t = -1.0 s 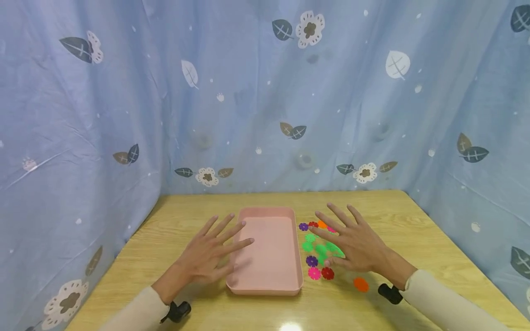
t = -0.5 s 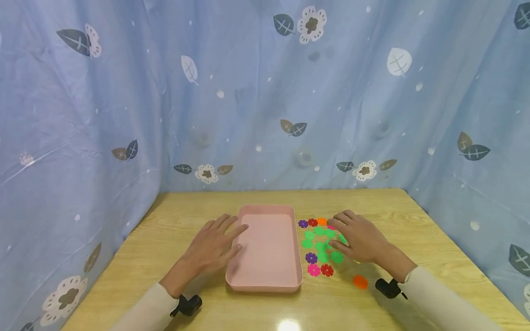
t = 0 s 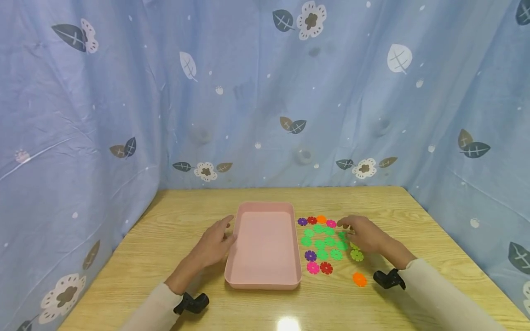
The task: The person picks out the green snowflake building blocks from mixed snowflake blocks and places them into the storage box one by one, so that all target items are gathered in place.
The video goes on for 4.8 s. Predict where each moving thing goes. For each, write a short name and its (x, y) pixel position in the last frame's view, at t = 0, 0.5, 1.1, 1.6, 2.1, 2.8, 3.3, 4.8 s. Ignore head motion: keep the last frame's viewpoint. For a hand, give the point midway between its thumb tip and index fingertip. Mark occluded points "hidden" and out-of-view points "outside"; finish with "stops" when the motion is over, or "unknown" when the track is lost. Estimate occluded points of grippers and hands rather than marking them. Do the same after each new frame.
green snowflake block: (341, 235) (343, 236) (338, 229) (318, 220) (296, 214) (274, 216) (259, 221) (242, 233)
right hand: (344, 231) (347, 238) (342, 229) (322, 220) (299, 213) (276, 215) (261, 221) (245, 231)

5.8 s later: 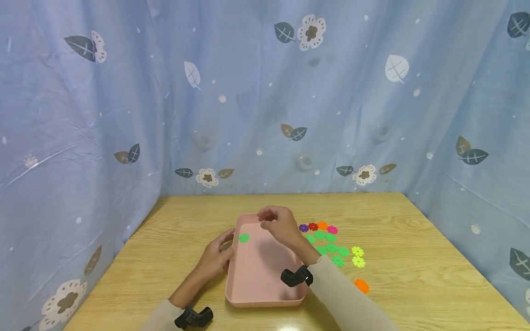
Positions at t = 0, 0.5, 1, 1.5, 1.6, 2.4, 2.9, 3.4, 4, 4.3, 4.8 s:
green snowflake block: (330, 237) (330, 237) (330, 237) (330, 237) (330, 237) (329, 237) (329, 236) (315, 225) (295, 217) (282, 220) (266, 228)
right hand: (259, 221) (277, 220) (298, 220) (318, 221) (321, 223) (330, 239) (331, 236) (319, 223) (296, 215) (283, 219) (266, 228)

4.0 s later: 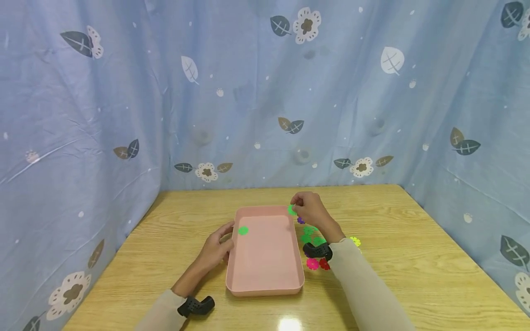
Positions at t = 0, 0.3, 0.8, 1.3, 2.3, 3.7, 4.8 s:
green snowflake block: (292, 210) (280, 213) (264, 221) (257, 229) (253, 231) stops
right hand: (294, 207) (281, 212) (265, 220) (258, 228) (255, 223) (297, 211) (320, 226)

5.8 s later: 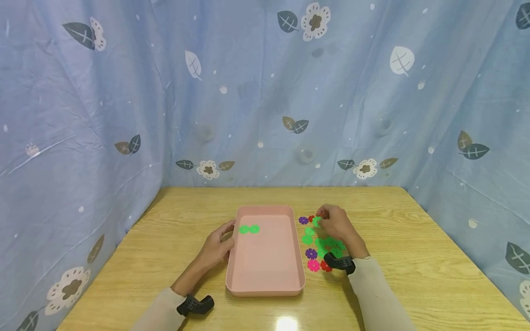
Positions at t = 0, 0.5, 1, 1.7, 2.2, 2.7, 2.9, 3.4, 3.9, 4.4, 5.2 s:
green snowflake block: (317, 222) (300, 212) (282, 215) (269, 226) (266, 230) stops
right hand: (321, 221) (302, 211) (283, 214) (271, 224) (268, 227) (269, 225) (269, 224) (279, 215) (294, 213) (304, 219) (309, 233)

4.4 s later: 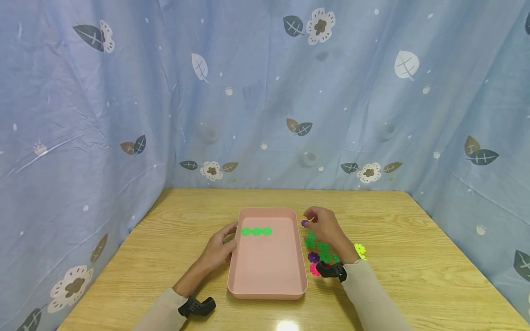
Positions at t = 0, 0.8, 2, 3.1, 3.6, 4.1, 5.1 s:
green snowflake block: (311, 235) (312, 235) (305, 220) (279, 229) (276, 232) stops
right hand: (306, 221) (311, 235) (304, 223) (289, 225) (287, 226) (289, 221) (309, 241)

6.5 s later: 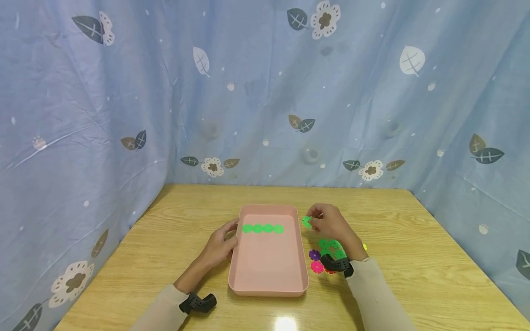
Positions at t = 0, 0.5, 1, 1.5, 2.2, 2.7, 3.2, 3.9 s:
green snowflake block: (308, 222) (292, 219) (291, 226) (288, 230) stops
right hand: (311, 221) (294, 218) (293, 223) (291, 224) (288, 233) (290, 223) (310, 225) (324, 248)

